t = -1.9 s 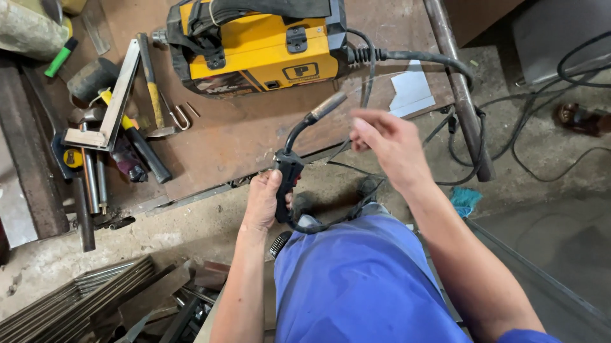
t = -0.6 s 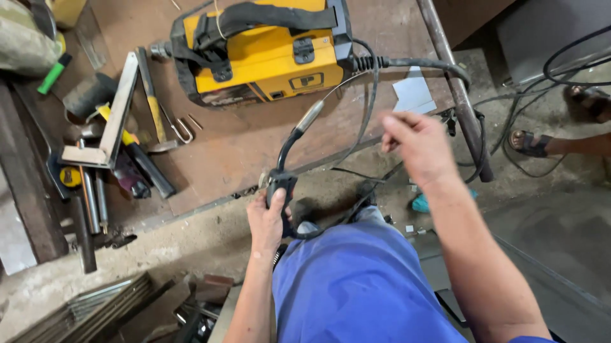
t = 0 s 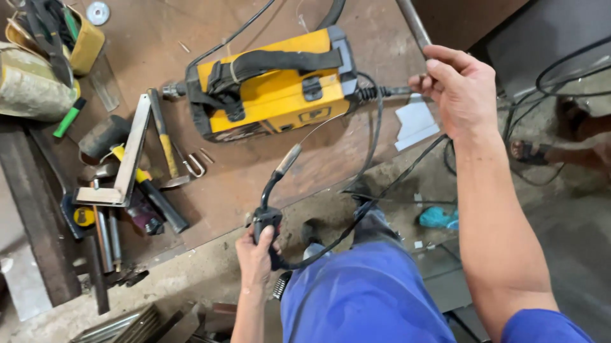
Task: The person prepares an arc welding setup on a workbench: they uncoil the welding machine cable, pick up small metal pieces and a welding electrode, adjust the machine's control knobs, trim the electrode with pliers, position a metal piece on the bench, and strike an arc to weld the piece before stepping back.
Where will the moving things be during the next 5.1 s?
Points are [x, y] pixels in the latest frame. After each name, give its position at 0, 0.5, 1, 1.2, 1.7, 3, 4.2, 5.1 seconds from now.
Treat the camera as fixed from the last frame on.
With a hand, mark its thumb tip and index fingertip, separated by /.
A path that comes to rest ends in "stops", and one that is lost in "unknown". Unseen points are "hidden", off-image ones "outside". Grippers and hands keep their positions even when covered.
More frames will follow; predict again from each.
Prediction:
black welding torch: [267, 217] [273, 209] [284, 224] [280, 221] [281, 224] [329, 231] [271, 249] [255, 257]
yellow-handled pliers: hidden outside [358, 19] [378, 31] [425, 196] [412, 188] [296, 188] [272, 153]
left hand: [270, 227]/[274, 227] [278, 217]/[281, 218] [288, 229]/[293, 234] [285, 228]/[290, 230] [284, 234]/[287, 236] [335, 244]/[329, 247] [275, 255]/[282, 262] [254, 264]/[269, 263]
right hand: [431, 64]/[428, 50] outside [353, 40]/[371, 26] [383, 38]/[378, 39] [419, 217]/[415, 195] [415, 213]/[403, 178] [301, 202]/[313, 197] [275, 194]/[270, 176]

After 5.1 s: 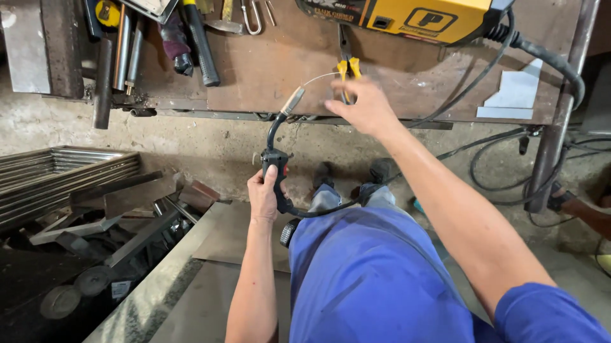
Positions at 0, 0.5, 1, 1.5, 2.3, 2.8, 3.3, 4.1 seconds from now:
black welding torch: [275, 160] [287, 160] [265, 166] [266, 169] [375, 146] [510, 197] [515, 162] [541, 191]
thin piece of welding wire: [321, 76] [355, 51] [335, 102] [344, 106] hidden hidden hidden hidden
left hand: [273, 166]/[284, 172] [286, 167]/[294, 173] [264, 172]/[277, 176] [262, 174]/[276, 179] [370, 160]/[374, 162] unknown
right hand: [330, 107]/[334, 84] [341, 68]/[339, 68] [346, 90]/[345, 89] [353, 94]/[357, 93] [360, 206]/[387, 158] [475, 213]/[490, 205] [494, 181]/[518, 176] [523, 200]/[521, 197]

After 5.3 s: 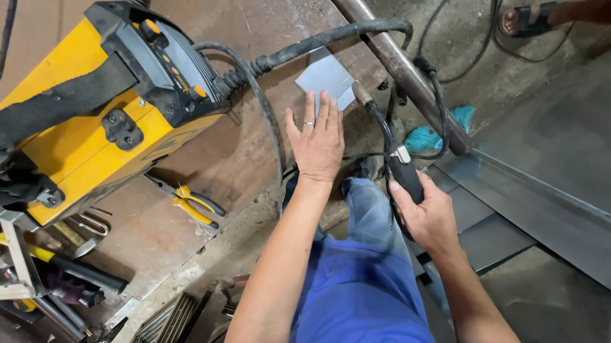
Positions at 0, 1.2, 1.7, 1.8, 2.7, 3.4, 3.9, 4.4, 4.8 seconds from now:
black welding torch: [400, 160] [397, 157] [398, 160] [398, 162] [457, 166] [451, 173] [266, 319] [239, 315] [233, 300]
left hand: [338, 116]/[332, 102] [339, 114]/[332, 102] [339, 114]/[332, 103] [339, 115]/[333, 103] [364, 141]/[359, 139] [451, 201]/[438, 173] [282, 316]/[275, 306] [251, 317]/[249, 305] [241, 299]/[246, 296]
right hand: [392, 186]/[397, 174] [387, 184]/[399, 185] [387, 187]/[401, 187] [389, 191]/[401, 181] [432, 190]/[439, 189] [450, 213]/[451, 177] [228, 245]/[236, 233] [191, 194]/[197, 189] [221, 210]/[189, 181]

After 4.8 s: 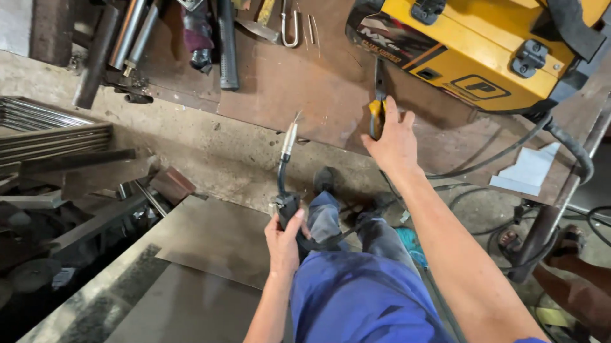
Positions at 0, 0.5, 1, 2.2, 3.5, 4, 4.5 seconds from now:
black welding torch: [287, 205] [310, 203] [317, 207] [312, 199] [570, 342] [527, 289] [556, 289]
yellow-handled pliers: [378, 103] [395, 159] [390, 153] [364, 137] [441, 106] stops
metal ground clamp: hidden hidden hidden hidden hidden [560, 245] outside
left hand: [300, 213]/[300, 214] [320, 214]/[319, 218] [329, 221]/[326, 218] [323, 209]/[319, 213] [540, 277]/[511, 261] [528, 282]/[512, 271] [562, 307]/[553, 297]
right hand: [367, 141]/[395, 98] [402, 174]/[396, 173] [396, 185]/[393, 179] [364, 156]/[370, 146] outside [525, 290]/[535, 291] [562, 281]/[547, 281]

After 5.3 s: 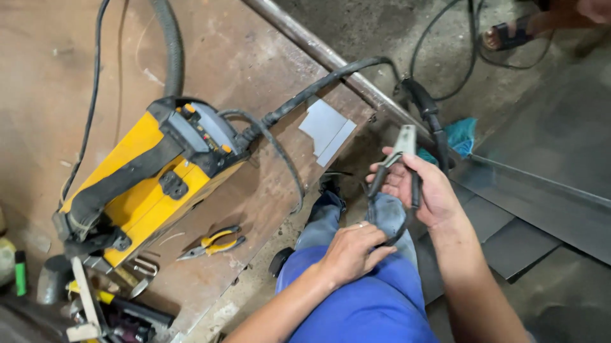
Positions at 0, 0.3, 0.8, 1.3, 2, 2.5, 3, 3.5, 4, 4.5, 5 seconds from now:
metal ground clamp: [402, 157] [396, 175] [384, 181] [370, 161] [362, 128] [360, 125] [370, 152] [358, 151] [354, 151] [358, 159] [359, 152]
angular sheet metal plate: [322, 123] [322, 123] [323, 120] [318, 123] [317, 128] [316, 128] [308, 130] [303, 133] [303, 133] [310, 129] [313, 135]
left hand: [392, 251]/[381, 243] [341, 200]/[334, 185] [341, 150]/[329, 128] [324, 143]/[308, 125] [332, 152]/[311, 132] [328, 148]/[308, 127] [333, 157]/[324, 152] [338, 149]/[324, 148] [339, 144]/[323, 148] [337, 144]/[320, 136] [332, 147]/[305, 135]
right hand: [409, 155]/[385, 151] [396, 176]/[383, 165] [379, 185]/[371, 178] [357, 165]/[356, 161] [340, 142]/[367, 128] [341, 143]/[370, 124] [355, 161]/[356, 153] [349, 163]/[344, 157] [341, 160]/[340, 154] [341, 162]/[342, 163] [339, 156]/[344, 159]

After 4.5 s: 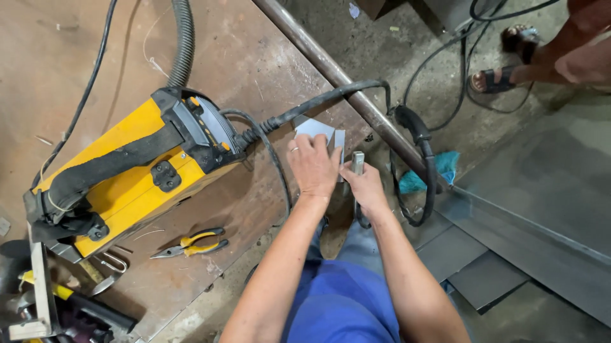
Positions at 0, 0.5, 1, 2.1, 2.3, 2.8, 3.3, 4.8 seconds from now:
metal ground clamp: [358, 167] [359, 160] [360, 157] [373, 184] [377, 195] [358, 165] [366, 149] [367, 140]
angular sheet metal plate: [316, 132] [317, 139] [316, 138] [321, 142] [322, 144] [319, 147] [318, 140] [320, 141]
left hand: [340, 149]/[324, 140] [335, 152]/[310, 137] [328, 153]/[312, 136] [325, 170]/[337, 152] [326, 169]/[336, 154] [334, 169]/[327, 138] [339, 165]/[331, 141] [345, 167]/[340, 135]
right hand: [341, 168]/[342, 170] [340, 162]/[344, 165] [341, 161]/[345, 163] [361, 175]/[358, 179] [361, 190]/[360, 191] [339, 174]/[335, 170] [348, 161]/[346, 154] [354, 158]/[352, 153]

